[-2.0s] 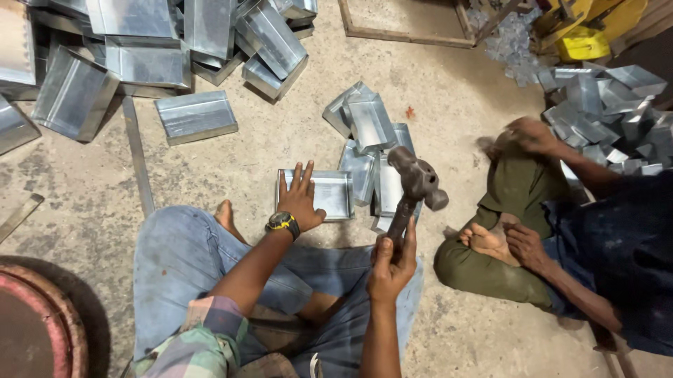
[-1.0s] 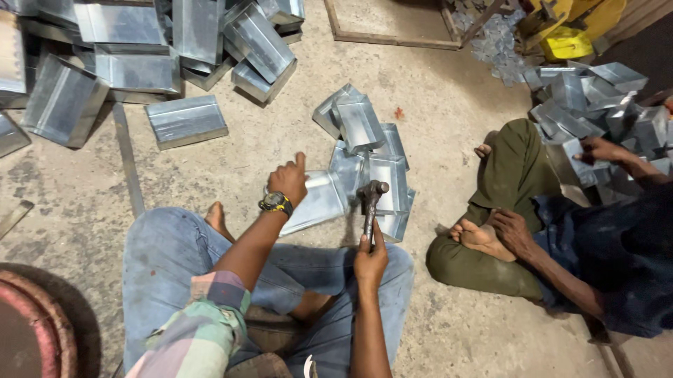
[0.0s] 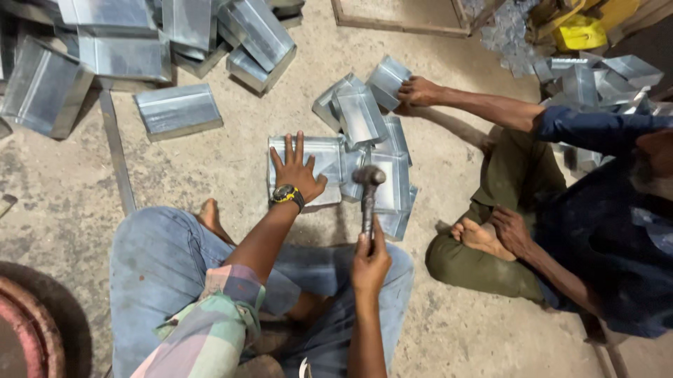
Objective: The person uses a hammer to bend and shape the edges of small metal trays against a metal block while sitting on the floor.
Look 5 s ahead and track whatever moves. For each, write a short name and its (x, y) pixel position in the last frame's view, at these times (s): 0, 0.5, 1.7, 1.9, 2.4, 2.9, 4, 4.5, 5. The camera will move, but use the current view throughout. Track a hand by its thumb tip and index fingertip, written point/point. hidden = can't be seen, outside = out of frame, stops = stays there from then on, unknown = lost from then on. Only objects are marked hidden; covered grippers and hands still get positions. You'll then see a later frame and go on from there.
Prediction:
ball-peen hammer: (368, 194) (373, 203) (459, 215) (492, 242) (386, 210) (358, 214) (335, 208) (344, 200) (381, 210)
shiny sheet-metal tray: (306, 162) (307, 184) (308, 184) (305, 184) (305, 190) (303, 190) (327, 193) (321, 191) (306, 193)
left hand: (323, 177)/(312, 153) (324, 199)/(312, 172) (314, 197)/(312, 172) (315, 193)/(312, 173) (307, 194)/(309, 178) (308, 192)/(309, 178) (301, 206)/(297, 190) (296, 196)/(292, 183) (304, 190)/(307, 176)
right hand: (364, 237)/(379, 218) (365, 239)/(381, 220) (421, 256)/(443, 237) (431, 262)/(448, 228) (374, 252)/(384, 233) (355, 252)/(367, 234) (341, 250)/(352, 226) (356, 253)/(366, 229) (372, 255)/(384, 236)

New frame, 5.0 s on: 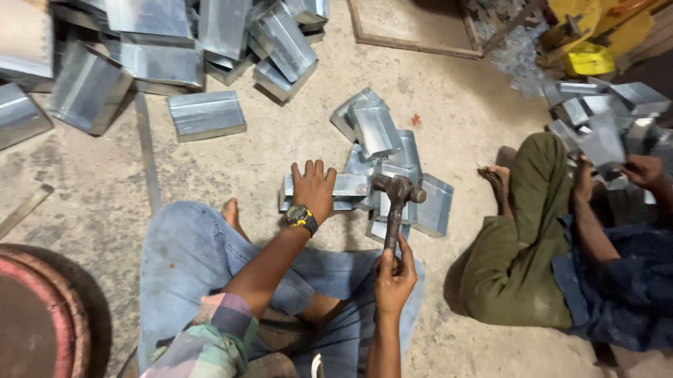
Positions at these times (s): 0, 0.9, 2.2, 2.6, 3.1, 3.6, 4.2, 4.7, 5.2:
ball-peen hammer: (396, 208) (330, 192) (329, 203) (378, 194) (382, 186) (391, 197) (515, 229) (427, 203) (382, 210)
shiny sheet-metal tray: (325, 190) (345, 193) (346, 192) (342, 186) (334, 180) (334, 179) (314, 189) stops
left hand: (324, 187)/(327, 174) (306, 207)/(298, 188) (305, 205)/(297, 185) (305, 184)/(305, 170) (326, 169)/(326, 165) (302, 176)/(298, 154) (316, 190)/(318, 180) stops
right hand: (386, 249)/(397, 233) (345, 238)/(349, 209) (337, 246)/(343, 222) (371, 243)/(389, 218) (378, 229)/(394, 197) (385, 243)/(402, 218) (437, 256)/(489, 255) (400, 251)/(423, 230) (371, 249)/(386, 228)

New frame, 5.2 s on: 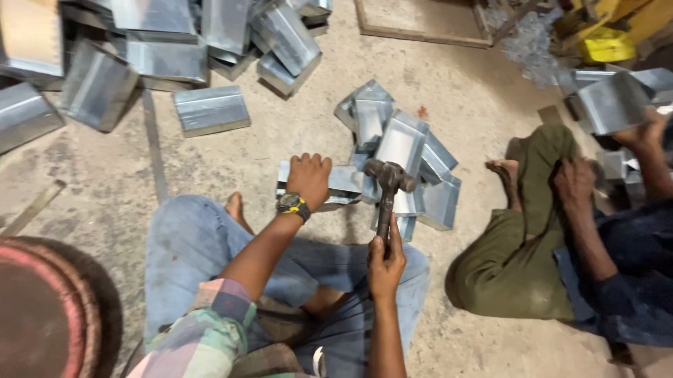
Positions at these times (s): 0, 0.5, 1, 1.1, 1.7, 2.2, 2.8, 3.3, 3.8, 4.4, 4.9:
ball-peen hammer: (387, 197) (380, 201) (392, 216) (394, 215) (387, 218) (405, 214) (402, 216) (401, 212) (395, 210) (386, 197) (374, 198)
shiny sheet-metal tray: (321, 181) (329, 181) (260, 113) (201, 43) (117, 45) stops
shiny sheet-metal tray: (401, 144) (401, 144) (401, 144) (401, 144) (401, 144) (401, 144) (317, 176) (325, 178) (326, 179) (325, 164) (321, 177)
left hand: (321, 175)/(325, 166) (323, 182)/(326, 164) (236, 112)/(248, 123) (169, 68)/(191, 76) (293, 171)/(294, 170) (377, 180)/(386, 157) (348, 216)/(345, 204) (303, 168)/(303, 164) (299, 162)/(277, 147) (335, 171)/(321, 136) (335, 185)/(321, 144)
right hand: (377, 237)/(392, 215) (375, 238)/(389, 218) (382, 242)/(395, 225) (383, 245)/(397, 228) (376, 248)/(388, 232) (386, 245)/(401, 231) (386, 244)/(401, 230) (387, 240)/(401, 227) (382, 238)/(397, 224) (373, 231)/(391, 211) (366, 231)/(381, 211)

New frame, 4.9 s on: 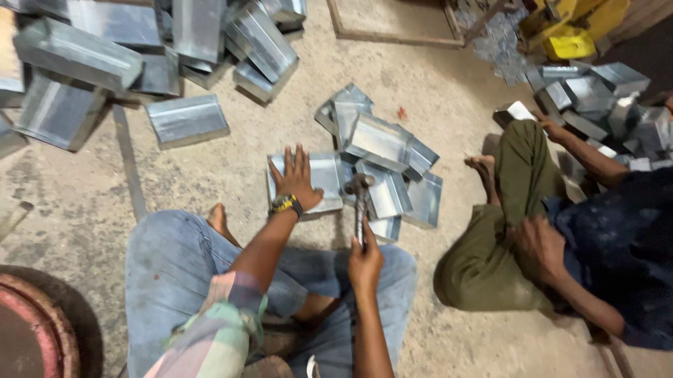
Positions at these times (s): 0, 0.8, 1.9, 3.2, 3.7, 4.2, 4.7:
ball-peen hammer: (361, 202) (372, 196) (380, 193) (415, 208) (366, 200) (424, 225) (339, 211)
shiny sheet-metal tray: (306, 183) (310, 192) (304, 171) (308, 188) (305, 189) (328, 192) (333, 189)
left hand: (321, 190)/(305, 149) (303, 169)/(297, 155) (323, 187)/(307, 145) (319, 188)/(315, 170) (315, 190)/(314, 172) (286, 200)/(276, 177) (294, 202)/(281, 176)
right hand: (355, 236)/(369, 214) (367, 233)/(379, 213) (371, 237)/(385, 219) (388, 247)/(409, 228) (359, 243)/(372, 221) (381, 269)/(412, 250) (328, 247)/(345, 225)

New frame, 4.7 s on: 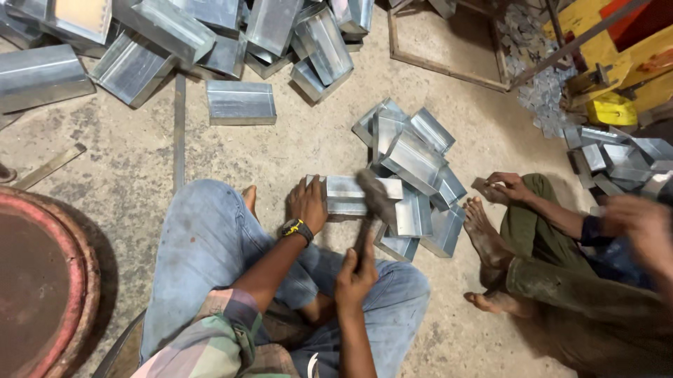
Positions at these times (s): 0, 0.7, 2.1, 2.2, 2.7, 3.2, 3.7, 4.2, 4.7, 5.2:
ball-peen hammer: (371, 215) (450, 214) (560, 255) (507, 237) (474, 225) (400, 217) (391, 218) (441, 234) (404, 198) (416, 218)
shiny sheet-metal tray: (363, 195) (358, 193) (336, 185) (336, 184) (335, 185) (333, 187) (333, 194) (343, 185) (351, 186) (354, 182)
left hand: (323, 200)/(316, 173) (351, 176)/(354, 170) (335, 190)/(338, 176) (334, 187)/(338, 176) (332, 188)/(336, 177) (333, 184)/(338, 176) (328, 187)/(336, 170) (334, 173)/(341, 164) (349, 177)/(356, 167) (324, 173)/(325, 147)
right hand: (354, 247)/(374, 230) (420, 268)/(445, 248) (467, 271)/(520, 276) (436, 240)/(476, 243) (431, 266)/(461, 253) (385, 257)/(402, 240) (375, 256)/(393, 237) (417, 276)/(438, 258) (402, 247)/(417, 216) (407, 262)/(422, 240)

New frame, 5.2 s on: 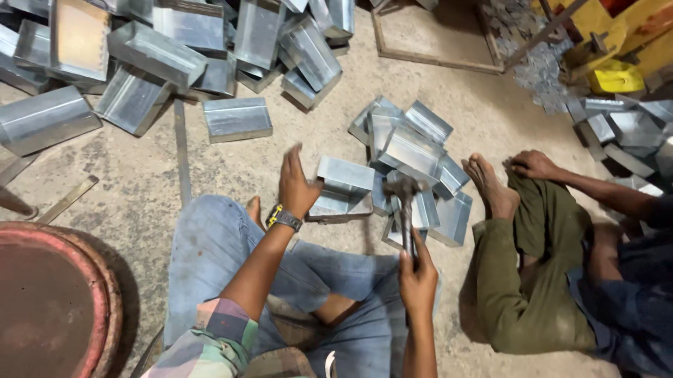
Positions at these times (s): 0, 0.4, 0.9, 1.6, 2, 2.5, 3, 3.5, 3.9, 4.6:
ball-peen hammer: (406, 208) (443, 196) (433, 209) (389, 227) (386, 224) (390, 226) (406, 240) (396, 250) (384, 249) (443, 237)
shiny sheet-metal tray: (343, 183) (326, 186) (335, 193) outside hidden hidden hidden hidden hidden hidden
shiny sheet-metal tray: (412, 153) (412, 153) (412, 153) (412, 153) (412, 153) (412, 153) (412, 153) (405, 160) (351, 183) (337, 182)
left hand: (313, 178)/(311, 153) (323, 190)/(327, 179) (330, 194)/(335, 177) outside (307, 151)/(291, 151) (310, 173)/(306, 179) (295, 180)/(293, 186) (385, 176)/(389, 163) (324, 207)/(326, 204) (349, 181)/(337, 153)
right hand: (402, 252)/(414, 229) (428, 250)/(447, 228) (411, 250)/(432, 233) (379, 254)/(392, 237) (377, 254)/(389, 238) (375, 265)/(396, 248) (397, 254)/(385, 258) (395, 257)/(385, 266) (372, 255)/(373, 268) (415, 254)/(404, 248)

